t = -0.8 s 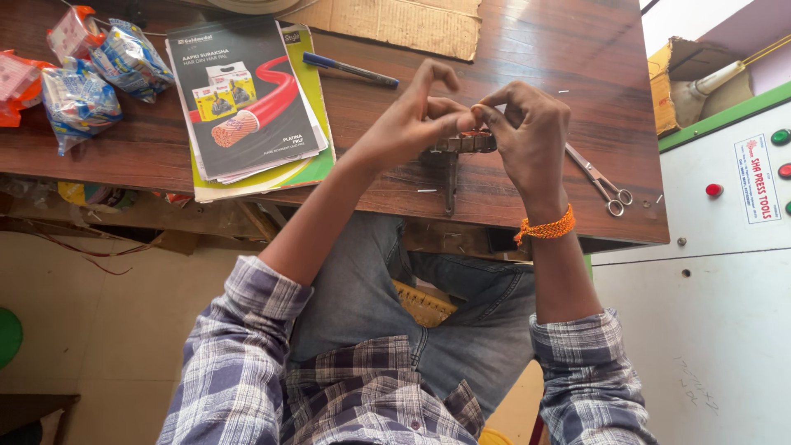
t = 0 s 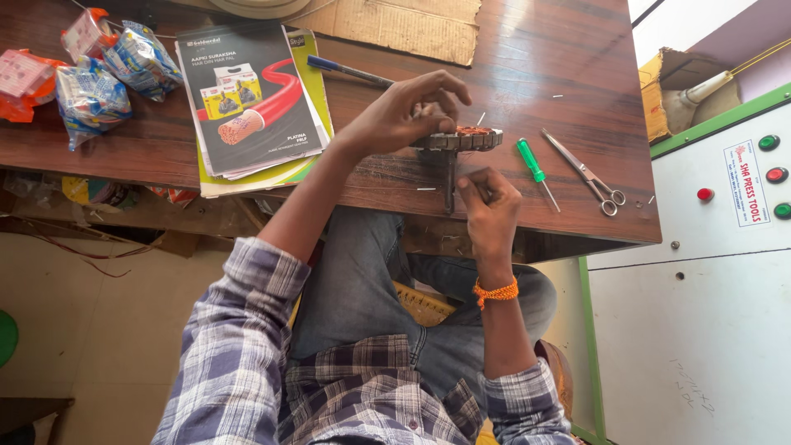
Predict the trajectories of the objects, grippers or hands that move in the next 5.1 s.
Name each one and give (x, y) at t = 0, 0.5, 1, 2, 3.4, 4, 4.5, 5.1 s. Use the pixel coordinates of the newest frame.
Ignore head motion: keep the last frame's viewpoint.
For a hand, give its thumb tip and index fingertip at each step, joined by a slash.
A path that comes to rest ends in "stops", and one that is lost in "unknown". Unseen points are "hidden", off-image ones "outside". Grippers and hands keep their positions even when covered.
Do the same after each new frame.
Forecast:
left hand: (449, 124)/(469, 91) (479, 156)/(482, 126) (482, 159)/(473, 119) (470, 156)/(482, 112) (468, 127)/(482, 87) (458, 129)/(461, 109) (478, 164)/(484, 127) (439, 179)/(414, 80)
right hand: (460, 177)/(463, 187) (505, 146)/(513, 153) (484, 107)/(495, 110) (478, 179)/(476, 187) (468, 149)/(476, 155) (464, 176)/(457, 174) (478, 188)/(471, 171) (492, 251)/(472, 253)

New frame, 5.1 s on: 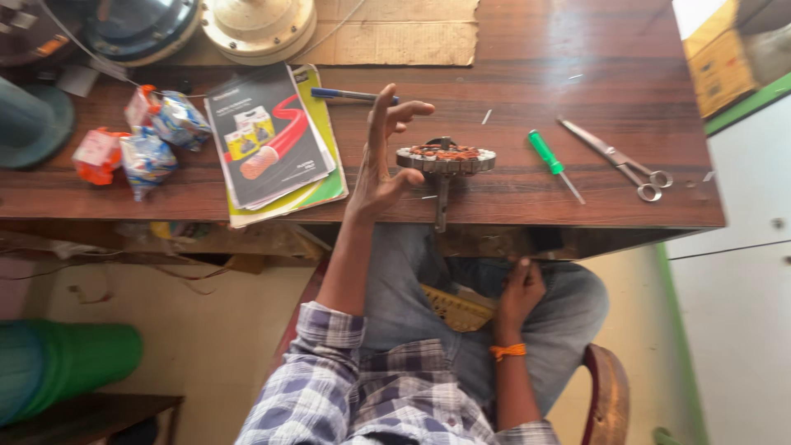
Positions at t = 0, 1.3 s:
copper-wound fan stator with shaft: (445, 159) (449, 143)
left hand: (431, 189)/(391, 95) (438, 162)/(436, 100)
right hand: (522, 252)/(503, 256) (442, 259)/(437, 256)

